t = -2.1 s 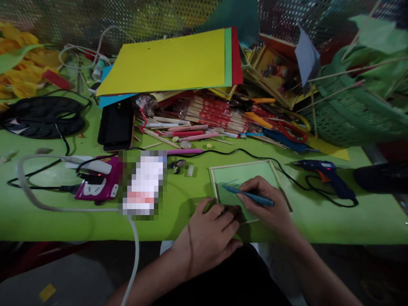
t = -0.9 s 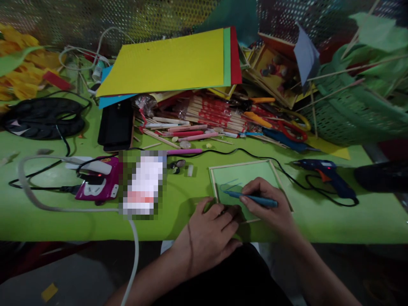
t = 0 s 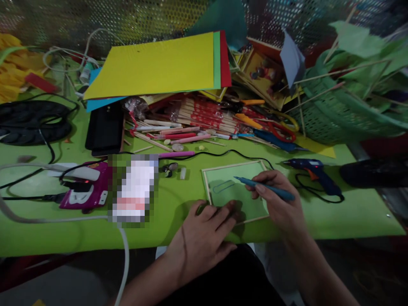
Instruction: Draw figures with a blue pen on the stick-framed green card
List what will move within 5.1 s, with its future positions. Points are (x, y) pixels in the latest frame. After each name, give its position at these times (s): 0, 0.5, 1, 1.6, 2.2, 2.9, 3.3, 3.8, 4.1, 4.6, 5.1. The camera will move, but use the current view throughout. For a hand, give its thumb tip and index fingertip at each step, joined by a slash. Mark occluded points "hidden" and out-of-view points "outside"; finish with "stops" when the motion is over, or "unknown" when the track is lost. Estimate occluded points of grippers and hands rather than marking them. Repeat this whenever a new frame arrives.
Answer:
blue pen: (265, 188) (262, 189) (260, 189) (259, 189) (263, 191) (263, 192) (278, 182) (291, 172) (283, 165) (252, 177) (249, 178)
left hand: (238, 244)/(237, 218) (240, 244)/(238, 215) (239, 244)/(239, 216) (238, 244)/(239, 215) (239, 243)/(239, 216) (238, 243)/(239, 216) (233, 234)/(239, 214) (268, 260)/(279, 231) (279, 260)/(290, 227) (273, 249)/(285, 222) (272, 246)/(286, 222)
right hand: (254, 185)/(255, 183) (250, 186)/(253, 186) (248, 186)/(251, 186) (249, 185)/(251, 186) (252, 187)/(255, 189) (252, 189)/(255, 191) (269, 178)/(269, 172) (280, 170)/(282, 163) (271, 163)/(270, 160) (242, 176)/(246, 176) (239, 178)/(243, 178)

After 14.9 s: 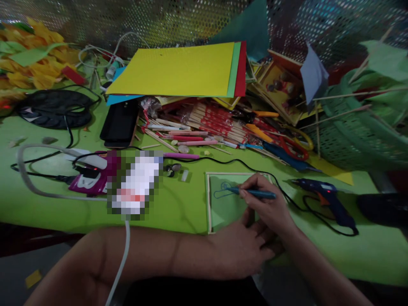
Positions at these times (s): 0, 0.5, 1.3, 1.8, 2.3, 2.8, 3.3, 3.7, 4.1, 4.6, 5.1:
blue pen: (252, 192) (252, 192) (255, 191) (255, 191) (264, 183) (254, 185) (248, 184) (248, 185) (246, 185) (243, 186) (241, 186)
left hand: (265, 259)/(282, 245) (267, 259)/(283, 245) (265, 259)/(281, 244) (265, 259)/(282, 245) (267, 264)/(283, 245) (262, 251)/(281, 244) stops
right hand: (239, 190)/(245, 191) (239, 189)/(244, 189) (244, 188)/(249, 190) (244, 189)/(248, 190) (255, 181)/(255, 177) (243, 184)/(243, 181) (238, 182)/(244, 182) (237, 182)/(243, 183) (236, 183)/(242, 184) (233, 185)/(239, 185) (230, 185)/(236, 186)

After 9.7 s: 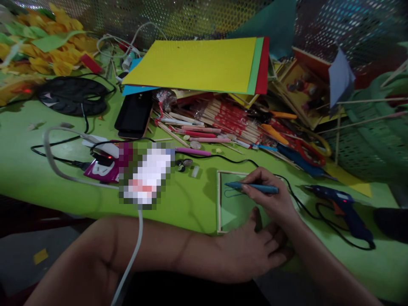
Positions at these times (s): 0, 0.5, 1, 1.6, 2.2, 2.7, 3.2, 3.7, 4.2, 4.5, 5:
blue pen: (252, 187) (252, 188) (251, 188) (253, 190) (255, 187) (254, 188) (254, 188) (277, 183) (289, 186) (287, 186) (270, 192)
left hand: (270, 254)/(290, 248) (270, 253)/(290, 248) (270, 253)/(291, 249) (271, 252)/(291, 249) (270, 255)/(289, 249) (270, 254)/(290, 249) (269, 254)/(290, 249) (273, 262)/(292, 249) (273, 271)/(292, 247) (264, 261)/(284, 251) (267, 254)/(286, 253)
right hand: (239, 185)/(246, 185) (240, 184)/(246, 185) (238, 185)/(244, 186) (240, 187)/(246, 189) (243, 184)/(250, 186) (243, 185)/(249, 186) (243, 185)/(249, 186) (267, 178)/(270, 177) (283, 182)/(280, 178) (278, 183)/(276, 179) (258, 189)/(262, 189)

